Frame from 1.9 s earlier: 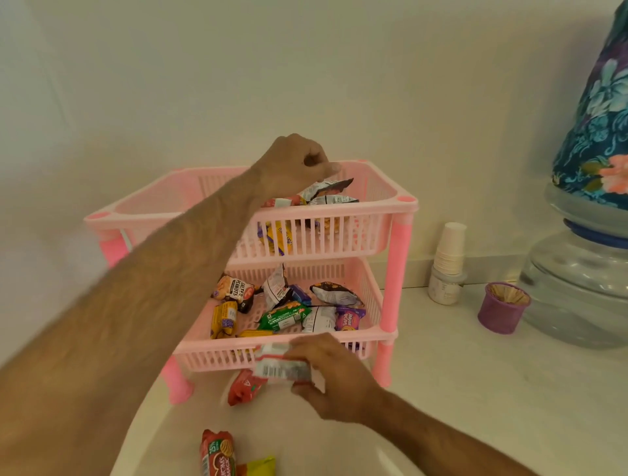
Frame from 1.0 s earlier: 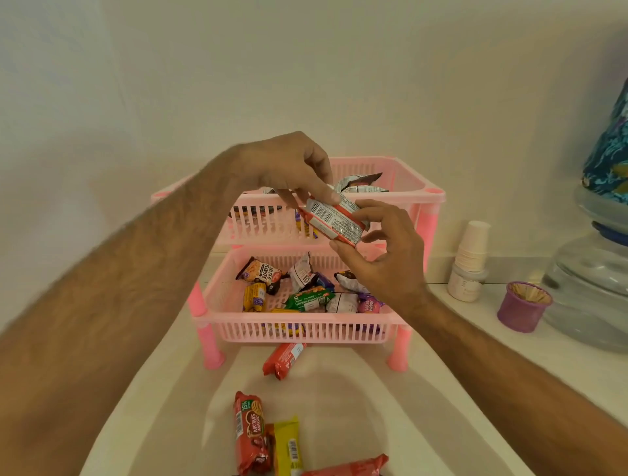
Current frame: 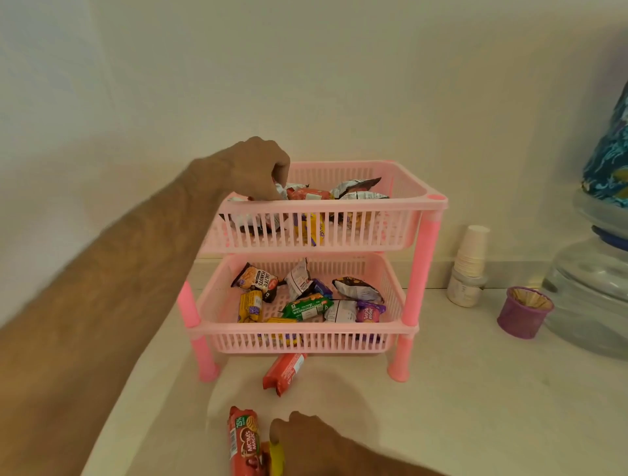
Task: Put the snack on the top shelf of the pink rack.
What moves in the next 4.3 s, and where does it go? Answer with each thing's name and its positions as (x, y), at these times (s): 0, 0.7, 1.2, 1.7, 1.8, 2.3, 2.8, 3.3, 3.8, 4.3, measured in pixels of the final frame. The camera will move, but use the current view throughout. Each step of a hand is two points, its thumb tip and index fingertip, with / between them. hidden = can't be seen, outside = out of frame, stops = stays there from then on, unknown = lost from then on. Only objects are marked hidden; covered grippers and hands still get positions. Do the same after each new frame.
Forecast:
white and red snack packet: (257, 214) (209, 215) stops
orange and yellow snack packet: (275, 458) (297, 425) (332, 259) (266, 160) (247, 148) (247, 174) (247, 194) stops
green biscuit packet: hidden hidden hidden hidden hidden hidden hidden (303, 293) (332, 230) (257, 155)
left hand: (274, 198)/(277, 188) (290, 175)/(276, 176) (326, 227)/(338, 200) (260, 143)/(249, 126) (246, 135)/(230, 118) unknown
right hand: (275, 473)/(278, 437) (287, 421)/(295, 378) (340, 259)/(323, 236) (285, 315)/(284, 311) (243, 410)/(246, 385) unknown

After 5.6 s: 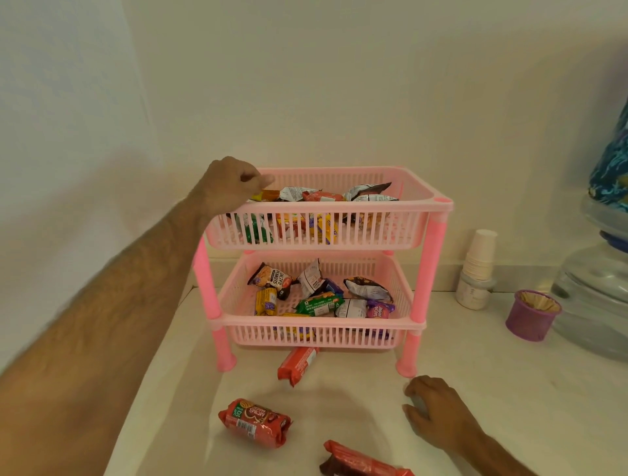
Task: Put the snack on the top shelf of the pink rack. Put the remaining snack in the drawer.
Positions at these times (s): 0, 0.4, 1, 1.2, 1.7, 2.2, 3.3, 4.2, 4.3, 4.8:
red biscuit packet with cookie picture: (255, 422) (255, 422) (276, 416) (301, 398) (320, 391) (361, 439) outside outside stops
red packet with white label: (297, 364) (297, 364) (297, 364) (300, 362) (310, 361) (341, 395) outside outside stops
red and dark brown snack packet: (364, 463) (364, 463) (363, 439) (370, 425) (374, 417) (412, 434) outside outside stops
left hand: (269, 179)/(262, 191) (319, 309)/(301, 305) (292, 427)/(284, 399) (319, 406)/(305, 388) (340, 384)/(316, 380) (379, 433)/(350, 400) outside outside outside outside
right hand: (406, 406)/(405, 391) (359, 429)/(363, 401) (355, 462)/(352, 425) (362, 442)/(363, 411) (377, 430)/(366, 389) (414, 449)/(400, 407) outside outside outside outside

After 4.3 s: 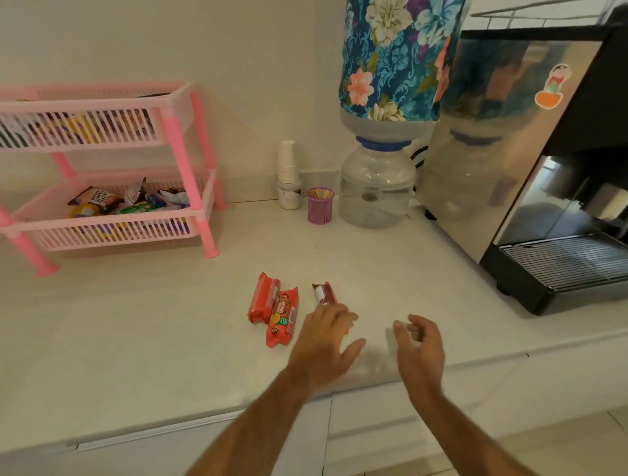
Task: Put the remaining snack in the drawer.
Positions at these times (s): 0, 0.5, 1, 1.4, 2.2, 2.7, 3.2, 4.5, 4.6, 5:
red biscuit packet with cookie picture: (283, 317) (283, 317) (283, 317) (283, 317) (283, 317) (283, 317) (283, 317) (281, 305) (283, 305) (330, 318)
red and dark brown snack packet: (327, 299) (327, 299) (327, 299) (327, 299) (327, 299) (324, 301) (414, 327) (436, 424) (435, 422) (444, 421)
white drawer: (424, 399) (425, 398) (444, 409) (457, 424) (476, 468) (467, 448) stops
left hand: (365, 343)/(358, 322) (390, 370)/(374, 335) (387, 369)/(374, 333) (387, 369)/(375, 334) (391, 366)/(375, 341) (356, 316)/(329, 289) (424, 348)/(419, 313) (302, 311)/(296, 293) (303, 309)/(300, 295) (343, 313)/(344, 288)
right hand: (402, 327)/(413, 322) (434, 356)/(428, 356) (444, 377)/(441, 384) (444, 413)/(444, 404) outside (455, 455)/(459, 459) (436, 344)/(421, 344) (428, 416)/(430, 392) (428, 419)/(429, 388) (410, 417)/(416, 409)

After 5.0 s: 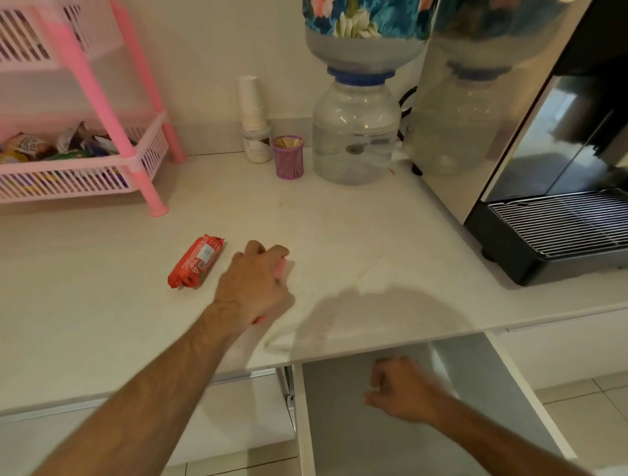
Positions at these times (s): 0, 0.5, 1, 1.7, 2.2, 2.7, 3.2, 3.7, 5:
red biscuit packet with cookie picture: (269, 287) (371, 336) (380, 426) (370, 394) (384, 403) stops
red packet with white label: (196, 261) (196, 261) (196, 261) (214, 256) (235, 264) (358, 319) (384, 374) (353, 389) (354, 407)
red and dark brown snack packet: (405, 398) (419, 408) stops
left hand: (287, 281)/(292, 252) (369, 300)/(380, 268) (279, 250)/(268, 233) (226, 265)/(210, 237) (246, 280)/(227, 242) (367, 322)/(340, 279) (363, 301)/(349, 287) (326, 300)/(298, 265) (322, 299)/(297, 272)
right hand: (360, 397)/(371, 387) (373, 317)/(375, 292) (373, 422)/(365, 370) (358, 382)/(371, 360) (352, 390)/(366, 381) (372, 320)/(376, 298) (377, 381)/(378, 340) (340, 401)/(351, 378) (334, 443)/(354, 423)

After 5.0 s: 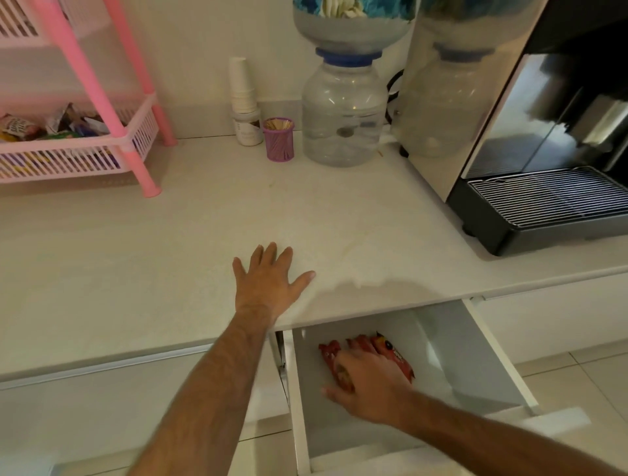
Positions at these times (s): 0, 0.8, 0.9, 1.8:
white drawer: (406, 390) (408, 384) (402, 374) (387, 348)
left hand: (310, 271)/(287, 247) (302, 281)/(283, 256) stops
right hand: (321, 396)/(340, 381) (333, 455)/(349, 356) (329, 435)/(347, 342) (320, 338)/(340, 309)

